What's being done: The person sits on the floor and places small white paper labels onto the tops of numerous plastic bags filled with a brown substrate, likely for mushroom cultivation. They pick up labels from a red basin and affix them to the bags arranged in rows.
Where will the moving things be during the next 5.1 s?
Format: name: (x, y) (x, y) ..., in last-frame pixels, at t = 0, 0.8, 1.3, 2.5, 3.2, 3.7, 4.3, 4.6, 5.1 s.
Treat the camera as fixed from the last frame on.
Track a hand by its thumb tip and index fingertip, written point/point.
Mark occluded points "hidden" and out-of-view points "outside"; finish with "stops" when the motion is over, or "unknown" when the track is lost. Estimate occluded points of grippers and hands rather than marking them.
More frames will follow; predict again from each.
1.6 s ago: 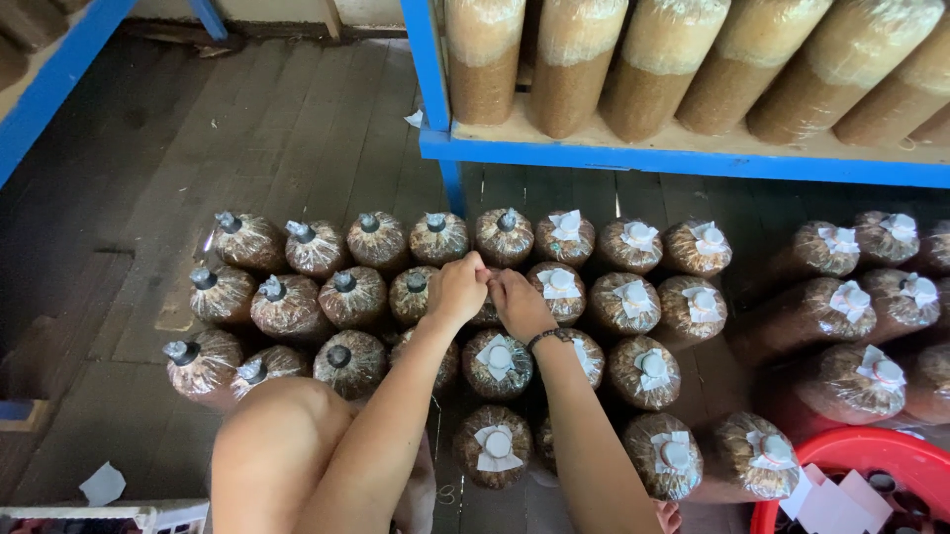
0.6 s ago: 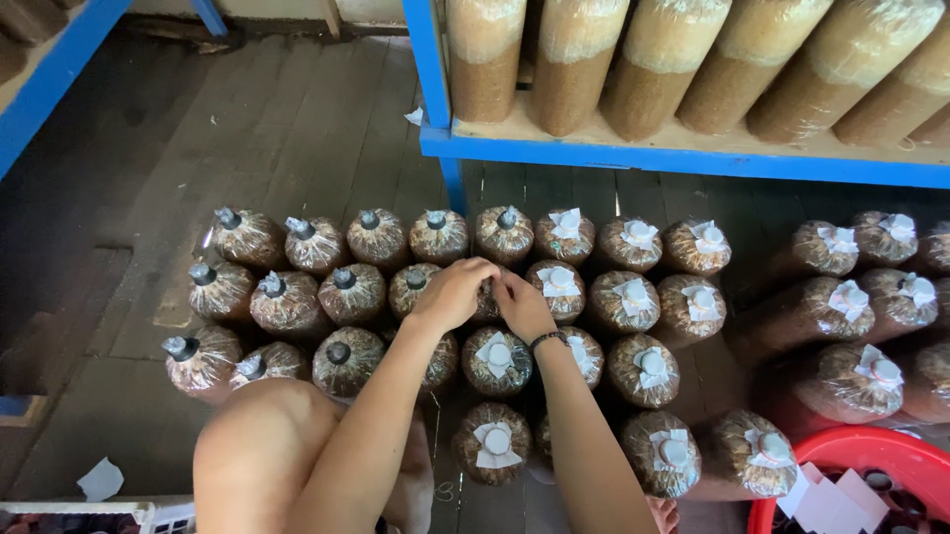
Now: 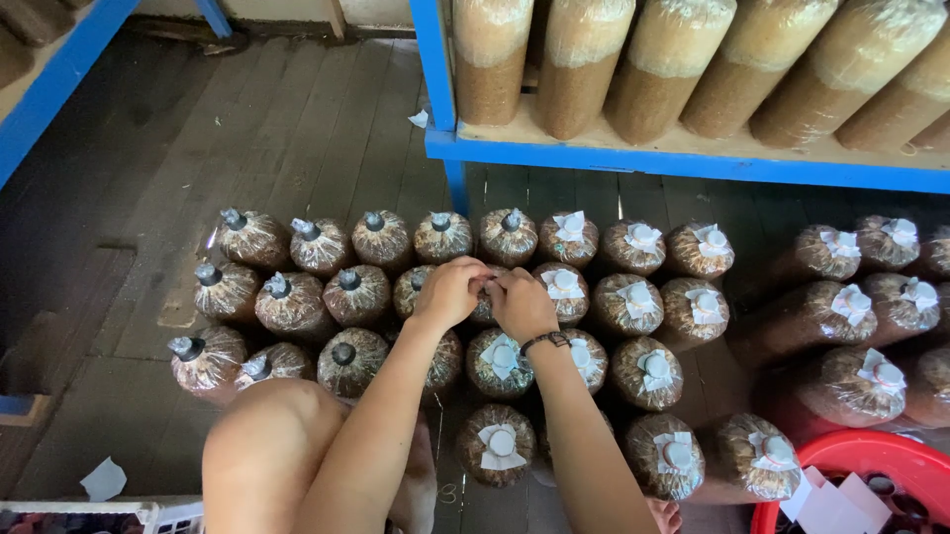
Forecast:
left hand: (477, 284)/(487, 279) (482, 282)/(486, 286) (490, 289)/(483, 295) (491, 299)/(501, 273) (496, 298)/(493, 291) (493, 299)/(486, 295) (488, 287)/(480, 293) (483, 293)/(480, 301) (494, 285)/(482, 299)

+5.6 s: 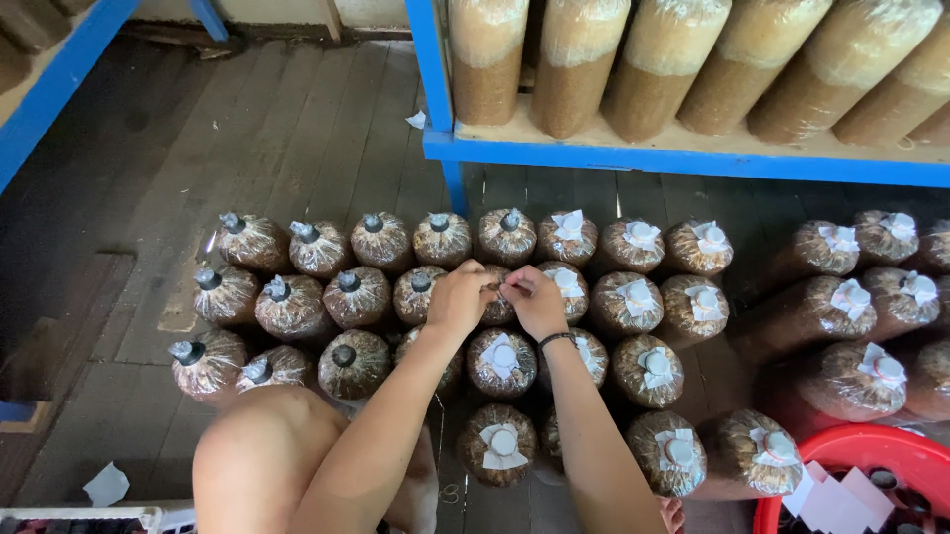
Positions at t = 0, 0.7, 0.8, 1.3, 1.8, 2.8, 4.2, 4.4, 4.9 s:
right hand: (501, 289)/(506, 284) (499, 268)/(496, 262) (495, 278)/(496, 267) (491, 293)/(492, 271) (491, 295)/(492, 277) (493, 293)/(496, 275) (506, 295)/(514, 292) (506, 299)/(516, 294) (512, 299)/(509, 300)

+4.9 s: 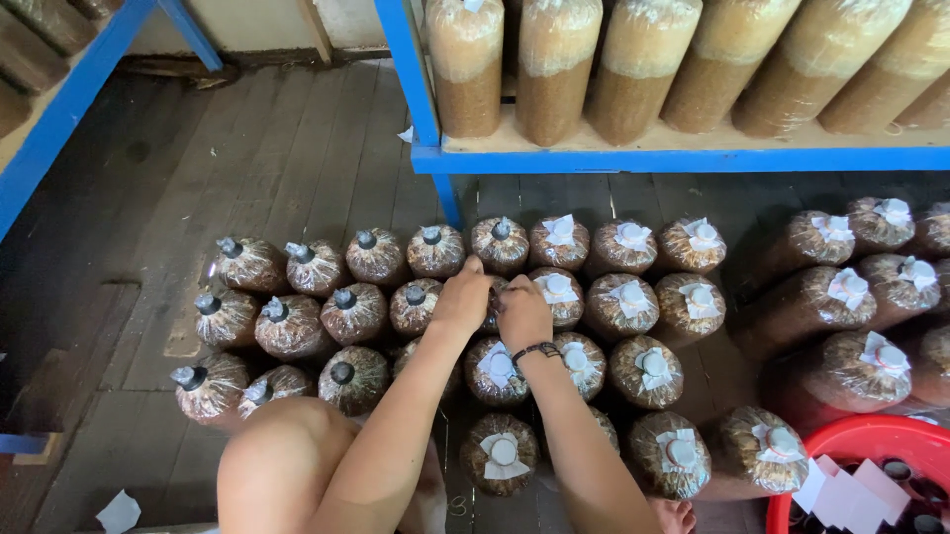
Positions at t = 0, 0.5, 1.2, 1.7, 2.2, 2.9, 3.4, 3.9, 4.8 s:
white paper square: hidden hidden hidden hidden (826, 495) (826, 495) (809, 480) outside outside
plastic bag of brown substrate: (493, 306) (488, 308) (489, 310) (491, 305) (560, 306) stops
left hand: (477, 297)/(487, 288) (484, 303)/(490, 283) (487, 312)/(490, 287) (481, 314)/(486, 280) (586, 334)/(602, 329) outside outside outside/(761, 495) outside/(766, 518)
right hand: (505, 307)/(502, 308) (500, 298)/(498, 289) (505, 301)/(499, 290) (498, 300)/(509, 297) (580, 322)/(581, 310) (853, 469)/(849, 466) (793, 493)/(778, 490) outside/(829, 532) outside

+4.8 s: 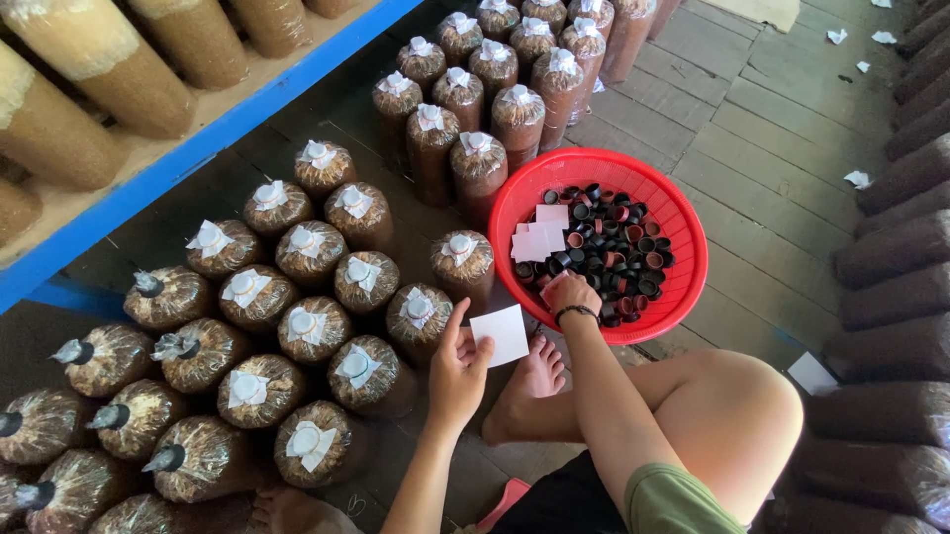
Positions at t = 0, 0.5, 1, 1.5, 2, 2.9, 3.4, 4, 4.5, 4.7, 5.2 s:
white paper square: (500, 335) (495, 343) (473, 338) (455, 342) (348, 365) (238, 422) (89, 337) (102, 323) (149, 325) (148, 331) (153, 336)
thin rubber band: hidden hidden hidden hidden hidden (158, 401) (181, 307) (184, 341) (187, 335) hidden hidden
left hand: (487, 341)/(464, 300) (481, 341)/(463, 301) (457, 336)/(439, 299) (443, 334)/(456, 334) (348, 351)/(349, 351) (217, 424)/(227, 422) (59, 331)/(84, 329) (120, 354)/(95, 326) (161, 348)/(142, 330) (166, 357)/(143, 338) (171, 363)/(146, 343)
right hand: (557, 279)/(564, 279) (541, 279)/(547, 270) (539, 273)/(542, 270) (526, 247)/(522, 246) (344, 335)/(335, 325) (155, 278)/(159, 320) (121, 310)/(114, 282) (156, 351)/(168, 342) (181, 344)/(181, 335) (180, 356)/(176, 338) (182, 354)/(182, 337)

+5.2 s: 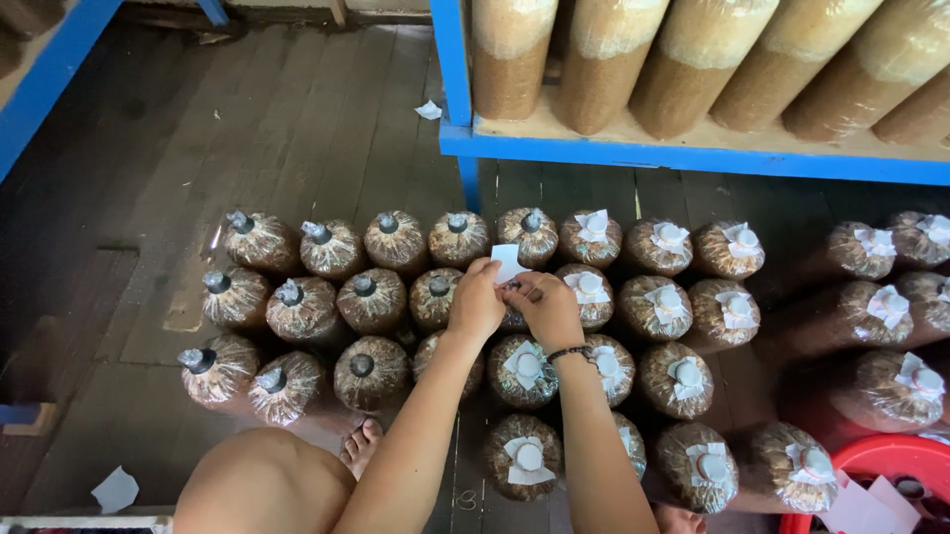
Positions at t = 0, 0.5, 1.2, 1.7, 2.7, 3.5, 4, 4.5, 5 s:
white paper square: (506, 263) (520, 253) (521, 288) (520, 287) (519, 300) (519, 298) (520, 292) stops
left hand: (496, 290)/(496, 260) (519, 264)/(518, 257) (515, 288)/(513, 282) (517, 289)/(512, 282) (508, 290)/(516, 282) (515, 295)/(518, 279) stops
right hand: (509, 294)/(518, 281) (506, 298)/(517, 286) (518, 291)/(522, 285) (540, 270)/(549, 271) (523, 291)/(521, 272) (523, 297)/(528, 273) (520, 302)/(530, 277) stops

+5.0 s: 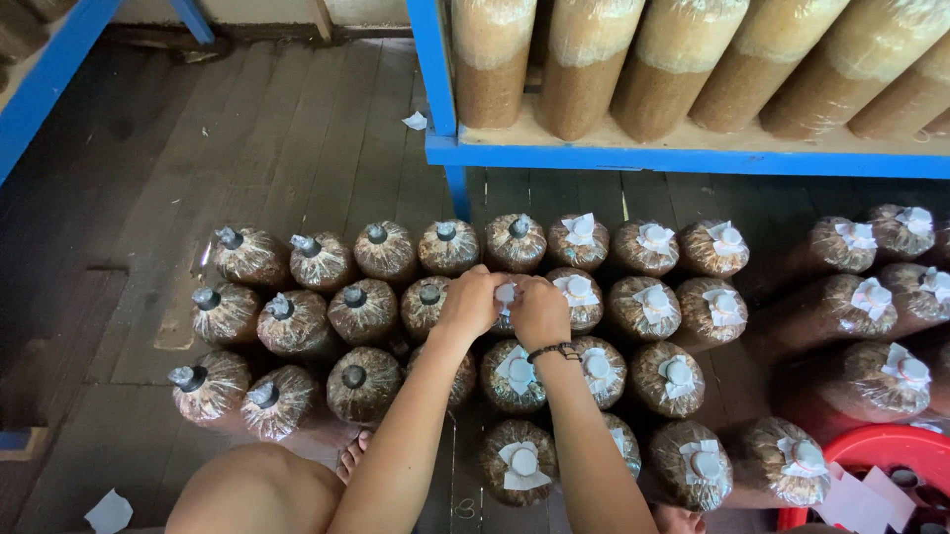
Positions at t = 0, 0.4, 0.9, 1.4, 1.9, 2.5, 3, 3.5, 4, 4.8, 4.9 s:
left hand: (500, 303)/(507, 281) (500, 299)/(508, 280) (502, 309)/(507, 290) (510, 305)/(511, 281) (498, 311)/(510, 287) (494, 305)/(502, 287) (493, 304)/(500, 296) (493, 301)/(502, 288) (490, 303)/(503, 284) (517, 300)/(515, 304) (514, 298)/(512, 305)

